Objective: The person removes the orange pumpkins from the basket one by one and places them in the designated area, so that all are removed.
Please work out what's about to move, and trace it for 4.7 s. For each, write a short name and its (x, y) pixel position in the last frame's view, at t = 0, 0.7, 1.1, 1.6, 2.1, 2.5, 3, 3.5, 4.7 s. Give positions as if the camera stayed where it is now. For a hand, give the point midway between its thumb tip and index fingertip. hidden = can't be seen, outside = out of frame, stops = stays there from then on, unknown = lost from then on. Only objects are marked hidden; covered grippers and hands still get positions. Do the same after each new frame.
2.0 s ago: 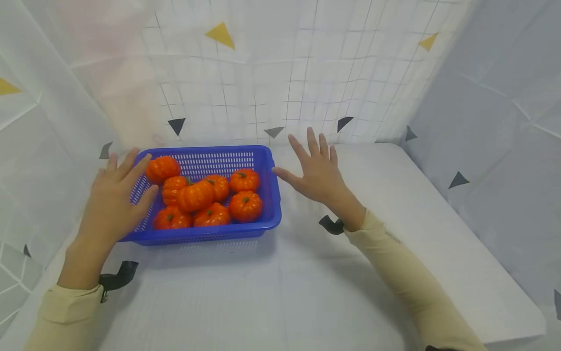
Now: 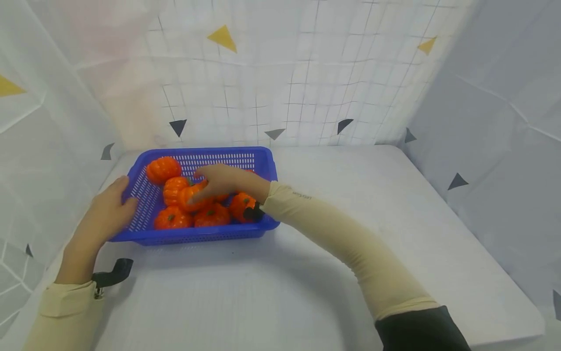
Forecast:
orange pumpkin with long stem: (195, 197) (195, 194) (203, 186) (219, 168) (239, 164) (257, 161) (282, 146) (292, 149) (298, 163)
right hand: (196, 190) (196, 194) (203, 185) (221, 168) (242, 163) (260, 159) (284, 146) (296, 148) (303, 162)

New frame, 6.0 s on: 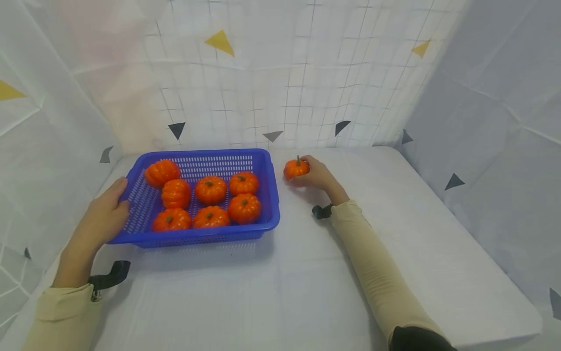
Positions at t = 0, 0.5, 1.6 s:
right hand: (302, 170) (305, 169) (260, 126)

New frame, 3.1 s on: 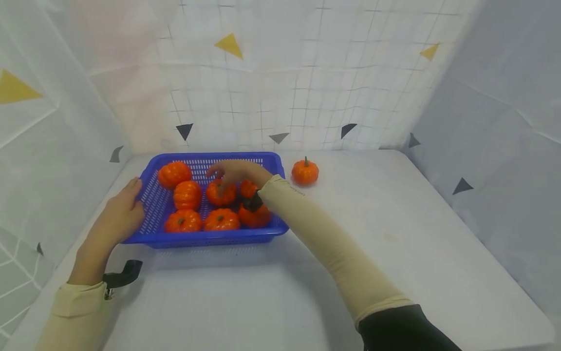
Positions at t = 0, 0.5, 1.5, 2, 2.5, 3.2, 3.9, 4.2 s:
small orange pumpkin: (221, 193) (218, 194) (217, 172) (222, 167) (239, 163) (260, 160) (284, 152) (297, 148)
right hand: (217, 187) (218, 194) (217, 173) (224, 166) (239, 163) (261, 159) (285, 150) (299, 146)

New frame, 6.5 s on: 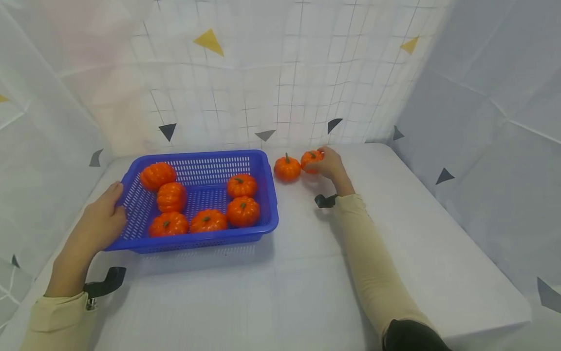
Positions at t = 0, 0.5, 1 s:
right hand: (318, 160) (316, 164) (303, 141)

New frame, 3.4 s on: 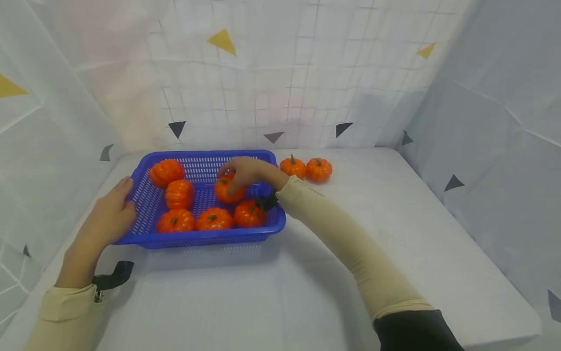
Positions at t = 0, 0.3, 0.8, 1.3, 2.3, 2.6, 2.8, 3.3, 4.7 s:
small orange pumpkin: (231, 189) (228, 181) (232, 168) (241, 160) (276, 153) (287, 151) (293, 151) (310, 150) (341, 156)
right hand: (229, 188) (228, 178) (235, 167) (243, 159) (278, 150) (289, 149) (296, 149) (313, 148) (346, 153)

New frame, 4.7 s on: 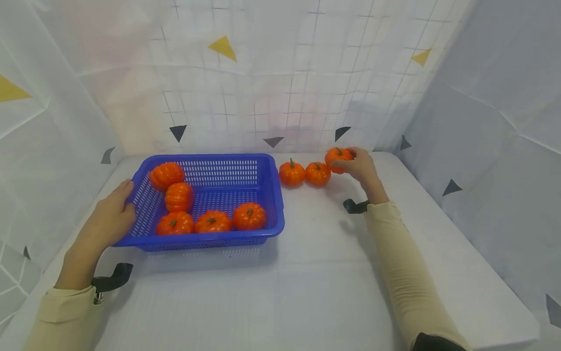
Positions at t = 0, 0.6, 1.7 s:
small orange pumpkin: (339, 160) (344, 167) (342, 174)
right hand: (345, 156) (351, 163) (335, 145)

